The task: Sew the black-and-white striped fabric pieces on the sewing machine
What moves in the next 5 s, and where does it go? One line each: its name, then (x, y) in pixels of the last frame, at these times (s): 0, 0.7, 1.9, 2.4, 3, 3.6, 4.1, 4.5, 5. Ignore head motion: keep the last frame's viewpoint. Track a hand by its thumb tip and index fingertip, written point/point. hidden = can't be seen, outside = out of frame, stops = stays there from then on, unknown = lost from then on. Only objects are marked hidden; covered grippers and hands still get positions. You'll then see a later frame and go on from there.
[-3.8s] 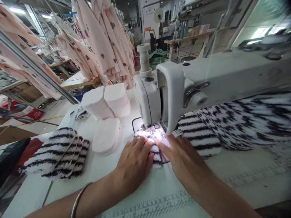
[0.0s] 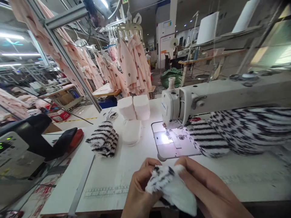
black-and-white striped fabric piece: (169, 187) (154, 156) (97, 129) stops
black-and-white striped fabric piece: (207, 139) (207, 139) (207, 139) (204, 136) (171, 156) (166, 160) (163, 164) (164, 162) (170, 158)
white oval fabric piece: (132, 132) (132, 132) (132, 131) (172, 169) hidden hidden hidden hidden hidden
left hand: (167, 179)/(169, 181) (148, 155)/(157, 156) (128, 126)/(129, 129) (193, 160)/(190, 165) (168, 147)/(169, 136) (163, 146)/(160, 141) (160, 141)/(157, 143) (159, 139)/(157, 139) (165, 150)/(174, 141)
right hand: (175, 161)/(175, 180) (167, 152)/(161, 156) unknown

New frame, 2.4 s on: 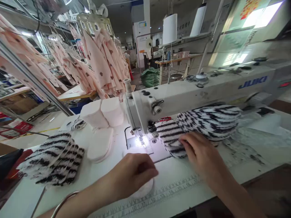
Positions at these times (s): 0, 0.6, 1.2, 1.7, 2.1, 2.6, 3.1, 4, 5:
black-and-white striped fabric piece: (173, 138) (139, 169) (136, 171) (135, 174) (136, 172) (140, 165) (140, 161) (135, 157) (133, 143)
left hand: (158, 174)/(157, 179) (133, 163)/(136, 147) (133, 158)/(131, 152) (130, 152)/(128, 154) (129, 150)/(128, 149) (134, 163)/(144, 150) (134, 156)/(141, 145) (135, 172)/(144, 167) (133, 149)/(139, 148)
right hand: (182, 140)/(179, 143) (153, 174)/(149, 158) (146, 173)/(141, 162) (149, 177)/(140, 158) (149, 171)/(144, 156) (152, 162)/(143, 153) (154, 158)/(142, 147) (159, 185)/(143, 170) (153, 159)/(139, 150)

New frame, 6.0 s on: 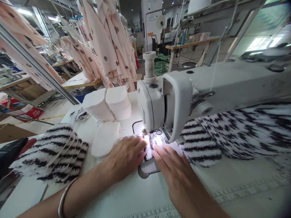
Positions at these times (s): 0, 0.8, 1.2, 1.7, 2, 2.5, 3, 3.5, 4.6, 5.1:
black-and-white striped fabric piece: (145, 148) (151, 154) (149, 153) (148, 152) (147, 152) (147, 152) (146, 150) (140, 135) (133, 128) outside
left hand: (144, 151)/(146, 150) (148, 159)/(153, 152) (153, 171)/(157, 163) (147, 173)/(155, 172) (145, 174)/(152, 171) (142, 173)/(149, 169) (152, 177)/(160, 165) (147, 157)/(154, 146) (138, 141)/(142, 142) outside/(110, 191)
right hand: (170, 166)/(153, 150) (166, 153)/(154, 150) (198, 189)/(169, 165) (186, 193)/(163, 170) (173, 189)/(154, 167) (169, 188)/(151, 166) (177, 182)/(159, 165) (172, 159)/(154, 145) (180, 178)/(162, 162) outside

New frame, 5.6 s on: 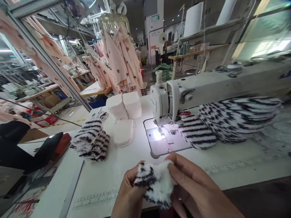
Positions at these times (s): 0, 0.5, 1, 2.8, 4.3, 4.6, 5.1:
black-and-white striped fabric piece: (154, 183) (148, 167) (150, 161) (91, 128) stops
black-and-white striped fabric piece: (197, 132) (197, 132) (197, 132) (197, 132) (157, 158) (159, 162) (155, 164)
white oval fabric piece: (123, 131) (123, 131) (123, 131) (131, 131) hidden hidden hidden
left hand: (155, 177)/(155, 179) (139, 164)/(142, 168) (136, 155)/(149, 154) (129, 126)/(129, 128) (152, 152)/(152, 143) (153, 147)/(149, 147) (150, 143)/(148, 145)
right hand: (167, 163)/(161, 172) (158, 140)/(157, 150) (146, 143)/(147, 150) (218, 148)/(208, 139) (167, 157)/(164, 150) (169, 162)/(162, 151) (175, 162)/(162, 145)

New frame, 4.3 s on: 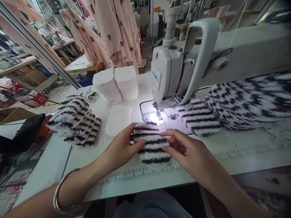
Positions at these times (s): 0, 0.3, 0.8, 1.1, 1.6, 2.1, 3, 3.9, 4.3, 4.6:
black-and-white striped fabric piece: (151, 143) (153, 147) (152, 145) (154, 144) (161, 139) (160, 132) (156, 133) (153, 116) (149, 112) (148, 116)
left hand: (147, 140)/(148, 129) (148, 133)/(144, 132) (145, 128)/(142, 130) (146, 126)/(143, 128) (153, 142)/(164, 128) (153, 132)/(162, 120) (151, 141)/(153, 143) (152, 129)/(161, 126) (153, 124)/(161, 119) (154, 122)/(157, 122)
right hand: (164, 145)/(160, 137) (166, 148)/(158, 137) (172, 149)/(159, 131) (168, 146)/(159, 130) (178, 137)/(161, 129) (173, 133)/(160, 121) (178, 143)/(165, 138) (170, 138)/(158, 128) (176, 129)/(159, 120) (175, 124)/(163, 122)

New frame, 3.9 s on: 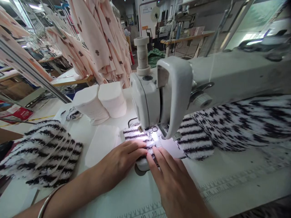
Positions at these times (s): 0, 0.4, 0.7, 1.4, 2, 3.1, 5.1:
black-and-white striped fabric piece: (141, 140) (136, 136) (136, 139) (142, 149) (144, 151) (142, 149) (133, 185)
left hand: (140, 158)/(151, 153) (141, 151)/(150, 145) (142, 148)/(146, 146) (140, 149)/(146, 144) (143, 157)/(147, 152) (145, 174)/(152, 170) (129, 200)/(132, 194)
right hand: (161, 170)/(148, 154) (167, 157)/(148, 144) (166, 148)/(153, 145) (167, 159)/(150, 146) (170, 150)/(150, 145) (176, 187)/(154, 164) (148, 198)/(150, 191)

